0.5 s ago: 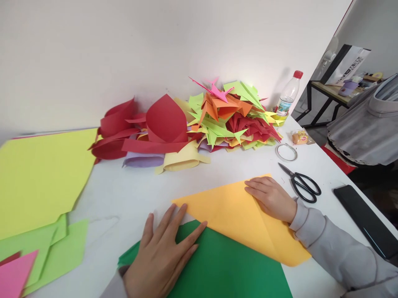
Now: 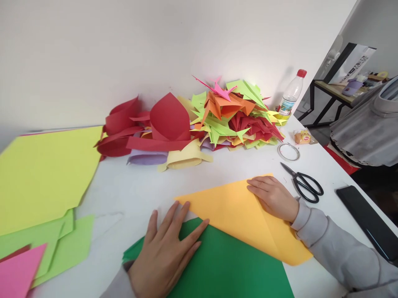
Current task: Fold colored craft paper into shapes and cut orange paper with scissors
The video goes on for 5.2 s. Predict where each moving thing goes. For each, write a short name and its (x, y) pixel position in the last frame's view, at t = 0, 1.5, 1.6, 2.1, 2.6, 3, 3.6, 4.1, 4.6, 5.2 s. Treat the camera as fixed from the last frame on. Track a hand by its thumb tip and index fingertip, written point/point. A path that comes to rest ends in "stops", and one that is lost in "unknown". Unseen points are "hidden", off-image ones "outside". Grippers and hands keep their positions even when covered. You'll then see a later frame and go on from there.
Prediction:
left hand: (193, 238)/(209, 220) (212, 257)/(220, 224) (212, 257)/(221, 224) (219, 269)/(221, 225) (214, 254)/(214, 216) (218, 263)/(222, 223) (223, 266)/(228, 226) (231, 277)/(234, 232) (234, 280)/(239, 236) (245, 289)/(249, 241)

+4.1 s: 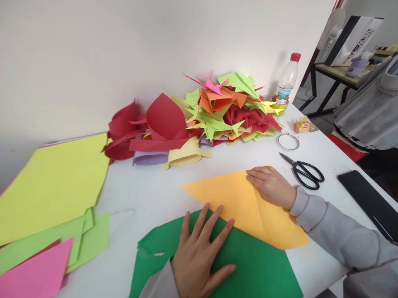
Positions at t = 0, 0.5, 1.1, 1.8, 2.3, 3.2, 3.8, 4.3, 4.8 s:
left hand: (234, 260)/(235, 221) (237, 263)/(240, 224) (248, 270)/(250, 229) (260, 297)/(259, 237) outside/(273, 250) outside/(276, 270) (271, 296)/(281, 284) (272, 297)/(283, 280) outside/(270, 258)

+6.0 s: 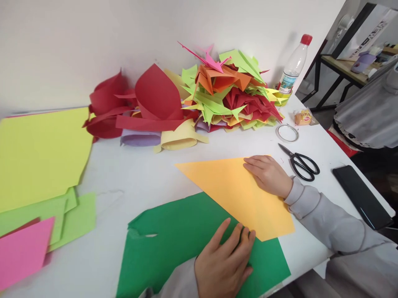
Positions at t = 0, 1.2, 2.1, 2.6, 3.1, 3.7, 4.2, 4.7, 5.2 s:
orange paper sheet: (241, 190) (245, 191) (224, 170) (224, 171) (218, 173) (215, 165) (229, 158) (225, 156) (225, 155)
left hand: (255, 264)/(257, 235) (227, 216)/(228, 203) (223, 200)/(225, 195) (220, 205)/(227, 198) (212, 201)/(222, 197) (190, 190)/(200, 190) (148, 178)/(154, 178) (139, 178)/(147, 180) (144, 178)/(146, 181)
right hand: (252, 170)/(242, 166) (254, 170)/(242, 166) (232, 196)/(228, 192) (230, 200)/(226, 195) (232, 197)/(231, 194) (253, 176)/(253, 179) (265, 167)/(263, 168) (269, 166)/(266, 169) (271, 164)/(267, 166)

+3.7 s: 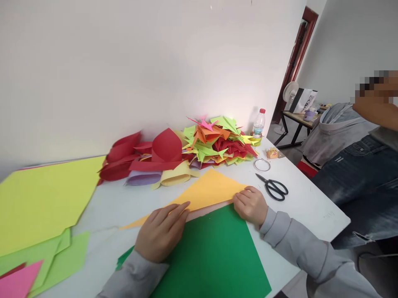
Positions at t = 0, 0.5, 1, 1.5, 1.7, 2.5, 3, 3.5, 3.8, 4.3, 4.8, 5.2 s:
orange paper sheet: (204, 192) (215, 186) (211, 184) (211, 184) (212, 184) (215, 188) (220, 189) (210, 195) (212, 194) (217, 194) (227, 188) (227, 187)
left hand: (183, 214)/(190, 213) (149, 208)/(154, 208) (143, 207)/(149, 209) (145, 209)/(147, 211) (148, 208)/(148, 212) (159, 209)/(157, 218) (149, 208)/(147, 213) (207, 221)/(214, 217) (208, 220)/(212, 219) (202, 218)/(204, 218) (170, 209)/(171, 212) (153, 207)/(155, 210)
right hand: (233, 199)/(234, 202) (242, 191)/(242, 193) (245, 190)/(244, 193) (247, 188)/(244, 190) (246, 188)/(244, 191) (222, 209)/(220, 201) (228, 202)/(224, 201) (213, 217)/(215, 216) (213, 218)/(214, 216) (218, 215)/(218, 213) (228, 204)/(227, 204) (229, 203)/(227, 203)

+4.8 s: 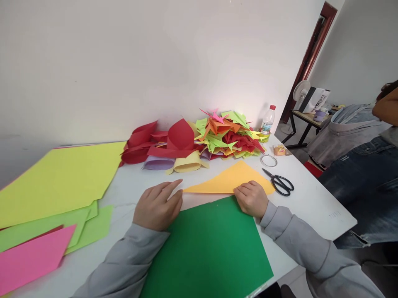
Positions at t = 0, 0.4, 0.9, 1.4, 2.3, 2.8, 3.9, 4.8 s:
orange paper sheet: (234, 179) (235, 178) (222, 186) (208, 185) (218, 186) (221, 186) (230, 183) (230, 181)
left hand: (182, 192)/(183, 195) (167, 189)/(169, 192) (216, 209)/(221, 207) (205, 206)/(212, 205) (214, 211)/(225, 206) (213, 208)/(218, 207) (192, 197)/(196, 199) (198, 201)/(200, 197)
right hand: (235, 194)/(234, 194) (236, 193)/(234, 193) (222, 205)/(222, 205) (231, 198)/(231, 197) (221, 204)/(220, 204) (223, 205)/(222, 204) (232, 196)/(229, 197) (231, 196)/(229, 196)

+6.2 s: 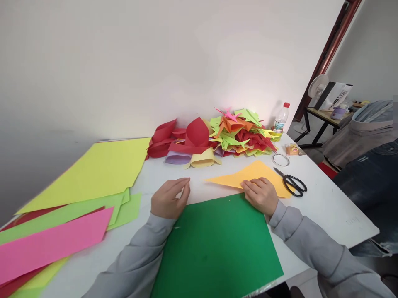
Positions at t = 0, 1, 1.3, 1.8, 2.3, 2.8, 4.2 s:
orange paper sheet: (252, 176) (238, 184) (237, 183) (239, 183) (239, 186) (238, 199) (253, 235)
left hand: (193, 184)/(195, 183) (197, 183)/(198, 189) (193, 182)/(195, 184) (193, 183)/(195, 187) (191, 180)/(191, 183) (194, 181)/(191, 183) (212, 186)/(210, 188)
right hand: (245, 191)/(239, 186) (235, 205)/(233, 204) (236, 206)/(233, 205) (236, 206)/(233, 205) (236, 209)/(232, 208) (248, 189)/(244, 185) (240, 198)/(250, 203)

